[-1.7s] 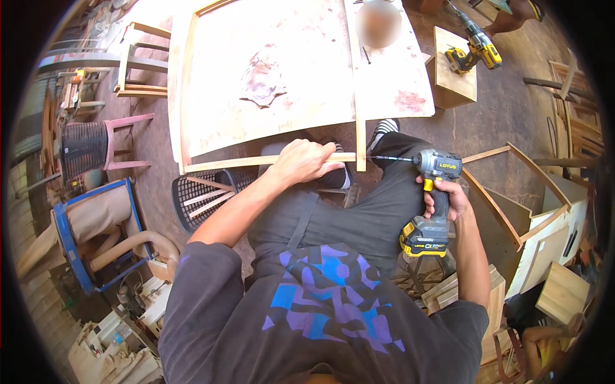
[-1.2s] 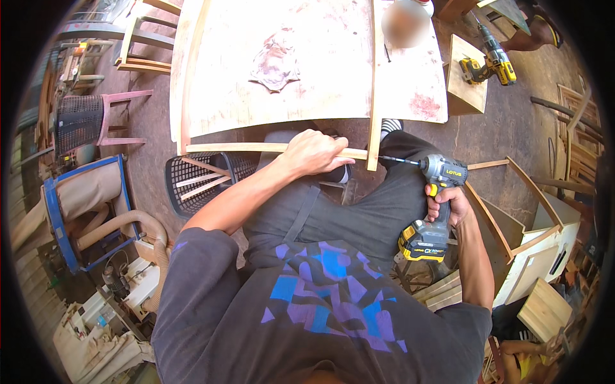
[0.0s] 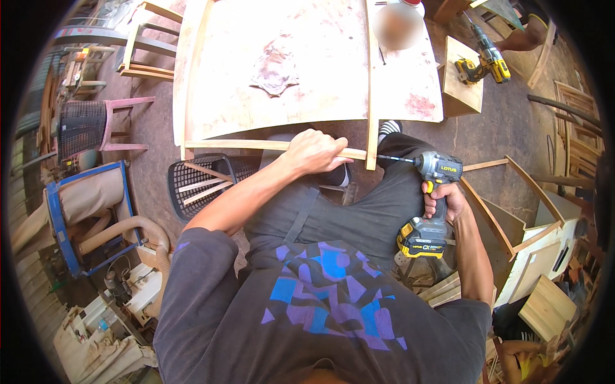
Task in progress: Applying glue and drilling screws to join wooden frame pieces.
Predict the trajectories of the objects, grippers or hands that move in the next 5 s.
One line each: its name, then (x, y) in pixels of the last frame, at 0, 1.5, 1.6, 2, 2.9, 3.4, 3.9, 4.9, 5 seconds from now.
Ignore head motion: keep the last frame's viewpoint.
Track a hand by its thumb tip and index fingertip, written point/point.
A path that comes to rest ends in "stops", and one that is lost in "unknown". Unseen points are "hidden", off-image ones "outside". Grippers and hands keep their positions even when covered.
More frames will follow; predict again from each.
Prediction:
curved wooden frame: (374, 82) (374, 78) (373, 78) (372, 78) (366, 85) (370, 88) (369, 89) (361, 104) (359, 105)

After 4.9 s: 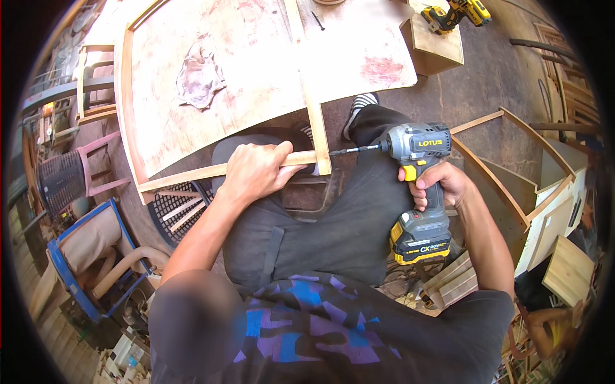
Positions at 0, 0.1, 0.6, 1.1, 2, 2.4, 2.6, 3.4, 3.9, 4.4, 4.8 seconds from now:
grey and yellow Lotus impact driver: (425, 178) (425, 175) (419, 176) (418, 175) (411, 176) (410, 174) (408, 174) (387, 179) stops
curved wooden frame: (307, 86) (306, 88) (291, 91) (291, 94) (294, 95) (293, 94) (294, 94) (304, 89) stops
left hand: (299, 166)/(279, 160) (297, 168)/(277, 162) (285, 171)/(267, 164) (285, 171)/(267, 164) (284, 171)/(267, 166) (286, 170)/(267, 165) (288, 170)/(268, 163) (282, 168)/(284, 166) (282, 167)/(284, 166) unknown
right hand: (421, 185)/(400, 175) (420, 187)/(399, 178) (409, 193)/(384, 181) (410, 192)/(385, 182) (406, 194)/(390, 184) (405, 191)/(388, 182) (404, 189)/(388, 182) (409, 184)/(395, 176) stops

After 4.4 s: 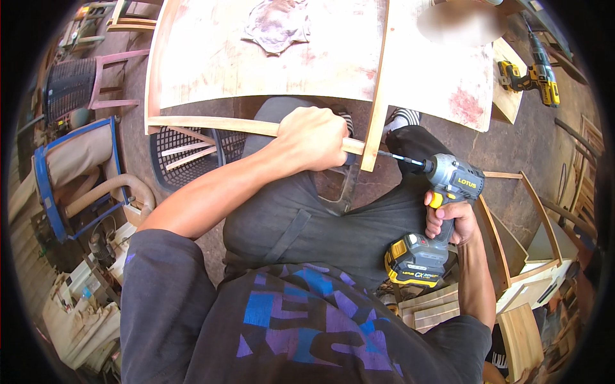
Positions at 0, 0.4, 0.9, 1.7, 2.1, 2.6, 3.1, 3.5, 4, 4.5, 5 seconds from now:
grey and yellow Lotus impact driver: (443, 209) (441, 208) (444, 216) (449, 248) (451, 248) (451, 263) (507, 64) (519, 76) stops
curved wooden frame: (383, 81) (382, 79) (382, 67) (386, 23) (381, 9) (381, 9) (381, 9) outside (108, 110) outside outside
right hand: (441, 214)/(430, 201) (440, 212)/(430, 200) (443, 208)/(429, 196) (467, 213)/(449, 188) (467, 213)/(449, 189) (483, 217)/(470, 182) (492, 42)/(500, 39) (447, 134)/(458, 126) (396, 140)/(397, 129) (504, 198)/(479, 65) (365, 71)/(383, 26)

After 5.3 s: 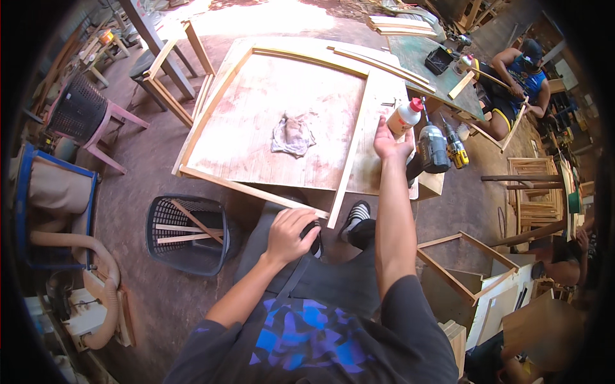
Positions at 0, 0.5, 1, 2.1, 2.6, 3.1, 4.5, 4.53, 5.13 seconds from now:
curved wooden frame: (354, 144) (350, 157) stops
wood glue bottle with red cap: (404, 118) (366, 81) (496, 241) (417, 240) (384, 234) (379, 234) (375, 252) (376, 252) (382, 245)
left hand: (316, 229)/(314, 219) (293, 231)/(292, 223) (321, 225)/(312, 211) (323, 224)/(301, 209) stops
right hand: (408, 127)/(387, 120) (385, 80)/(371, 75) (525, 296)/(538, 246) (407, 235)/(432, 225) (384, 228)/(392, 221) (381, 228)/(386, 224) (372, 243)/(386, 239) (373, 245)/(387, 240) (379, 240)/(389, 235)

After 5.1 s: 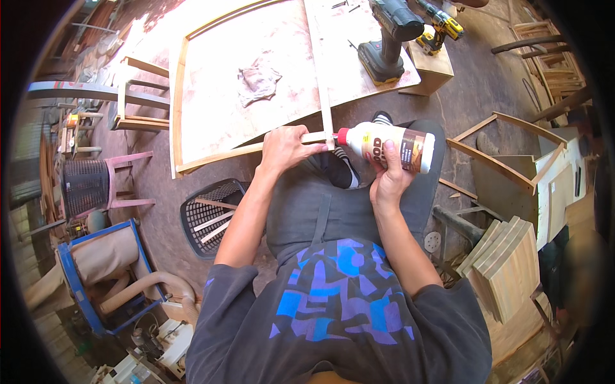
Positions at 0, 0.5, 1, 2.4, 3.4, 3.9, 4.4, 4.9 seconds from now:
wood glue bottle with red cap: (389, 147) (380, 155) (384, 151) (348, 2) (347, 8) stops
right hand: (388, 142)/(401, 133) (367, 152)/(386, 139) (370, 148)/(390, 136) (364, 11)/(339, 1) (334, 137)/(331, 129) (336, 136)/(332, 129) unknown

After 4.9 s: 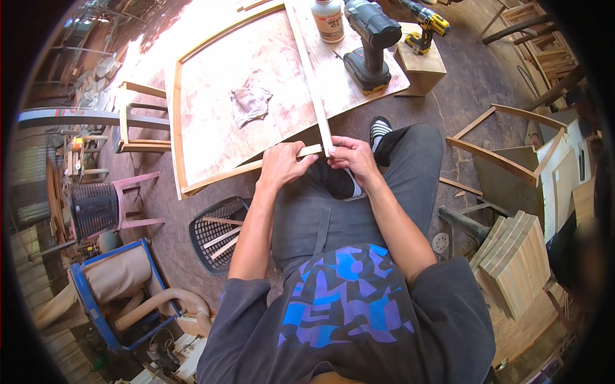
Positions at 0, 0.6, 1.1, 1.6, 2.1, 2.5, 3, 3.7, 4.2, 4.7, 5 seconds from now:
grey and yellow Lotus impact driver: (371, 44) (371, 44) (373, 39) (416, 163) (414, 161) (414, 161) (413, 157) (410, 156) stops
curved wooden frame: (309, 77) (311, 75) (312, 74) (317, 86) stops
left hand: (315, 158)/(299, 157) (317, 157)/(302, 157) (317, 158)/(305, 155) (313, 161)/(309, 161) stops
right hand: (331, 149)/(327, 141) (330, 150)/(326, 142) (361, 46)/(372, 33) (416, 163)/(403, 155) (416, 163)/(401, 156) (414, 162)/(399, 155) (413, 158)/(400, 158) stops

